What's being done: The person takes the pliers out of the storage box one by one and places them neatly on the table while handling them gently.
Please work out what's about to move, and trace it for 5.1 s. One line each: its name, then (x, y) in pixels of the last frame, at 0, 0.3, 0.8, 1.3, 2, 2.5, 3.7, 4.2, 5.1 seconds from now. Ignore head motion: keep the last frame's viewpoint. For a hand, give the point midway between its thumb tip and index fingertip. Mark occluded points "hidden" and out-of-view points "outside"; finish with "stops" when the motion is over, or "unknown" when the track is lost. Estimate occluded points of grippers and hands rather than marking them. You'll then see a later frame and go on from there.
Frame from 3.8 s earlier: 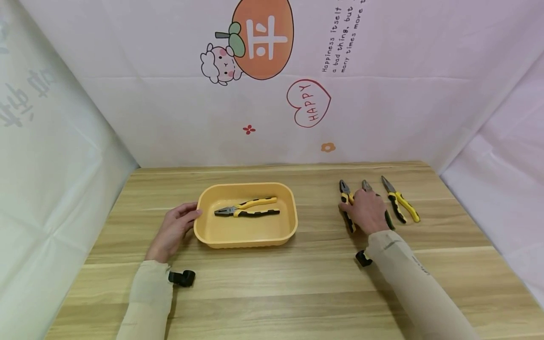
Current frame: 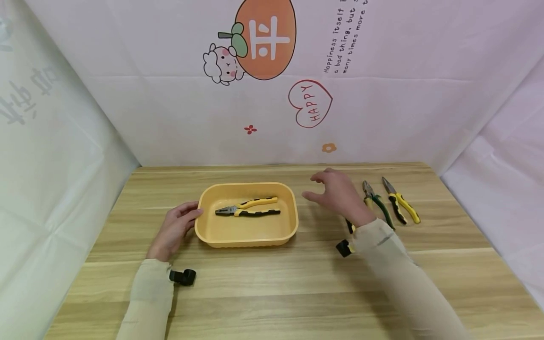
right hand: (313, 187) (300, 188) (280, 191) (266, 196) (247, 197) (244, 199) (250, 210) (250, 212) (253, 214)

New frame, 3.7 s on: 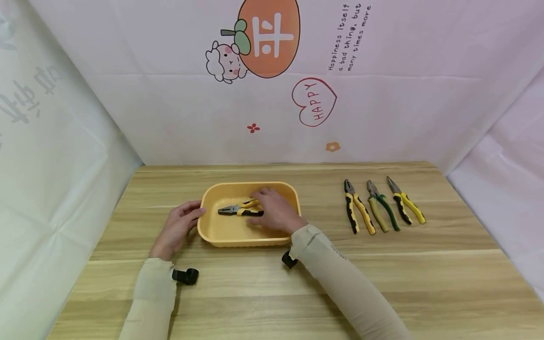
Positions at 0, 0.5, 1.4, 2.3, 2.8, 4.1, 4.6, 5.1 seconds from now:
yellow and black combination pliers: (249, 209) (248, 209) (249, 211) (248, 209) (245, 203) (244, 186) (258, 186) (271, 186)
right hand: (253, 209) (253, 212) (256, 213) (254, 212) (253, 205) (254, 189) (268, 189) (280, 189)

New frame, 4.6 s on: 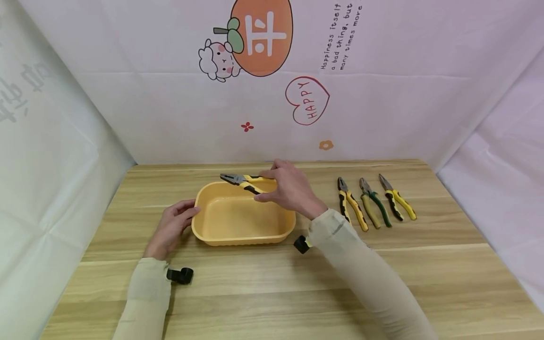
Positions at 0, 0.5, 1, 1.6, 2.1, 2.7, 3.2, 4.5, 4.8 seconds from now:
yellow and black combination pliers: (252, 184) (265, 184) (281, 183) (298, 183) (309, 184) (320, 183) (325, 183) (329, 190) (327, 193)
right hand: (262, 187) (274, 187) (291, 186) (306, 187) (318, 187) (329, 186) (335, 187) (336, 198) (332, 203)

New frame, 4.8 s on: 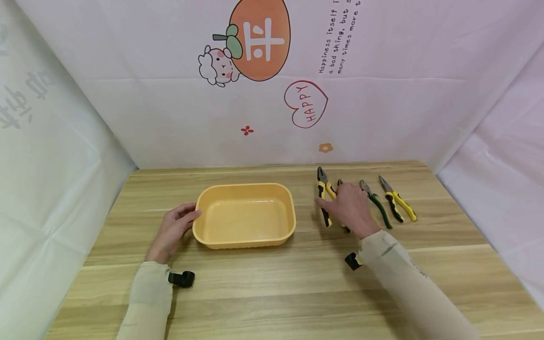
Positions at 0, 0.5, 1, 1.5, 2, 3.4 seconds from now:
yellow and black combination pliers: (326, 195) (323, 200) (319, 203) stops
right hand: (332, 204) (328, 212) (324, 214) stops

